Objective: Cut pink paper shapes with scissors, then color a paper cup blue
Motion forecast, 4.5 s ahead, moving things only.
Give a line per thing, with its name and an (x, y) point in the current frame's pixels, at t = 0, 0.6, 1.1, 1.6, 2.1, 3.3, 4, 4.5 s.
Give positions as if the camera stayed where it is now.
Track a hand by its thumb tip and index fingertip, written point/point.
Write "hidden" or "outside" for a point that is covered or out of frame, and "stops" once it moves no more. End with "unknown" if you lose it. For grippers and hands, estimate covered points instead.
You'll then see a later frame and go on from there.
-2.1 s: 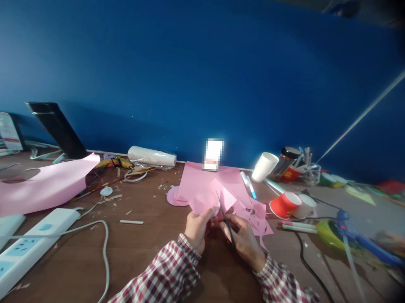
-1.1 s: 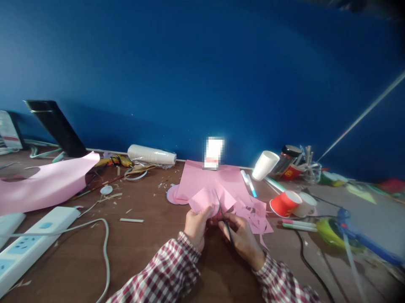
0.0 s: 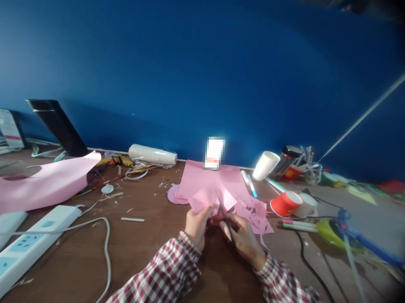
small pink paper piece: (206, 199) (206, 199) (208, 198) (212, 202) (207, 200) (201, 185) (197, 188) (199, 189)
black-handled scissors: (226, 220) (226, 219) (225, 220) (230, 217) (241, 207) (227, 194) (217, 206) (216, 207)
left hand: (216, 203)/(214, 206) (216, 204)/(214, 206) (215, 203)/(213, 206) (222, 208)/(219, 210) (215, 203)/(211, 202) (206, 188)/(205, 188) (206, 189)/(203, 191) (209, 191)/(205, 193)
right hand: (219, 223)/(215, 220) (220, 224)/(215, 220) (219, 224)/(217, 223) (225, 218)/(223, 220) (237, 205)/(237, 201) (224, 195)/(224, 189) (212, 210)/(209, 203) (212, 210)/(208, 204)

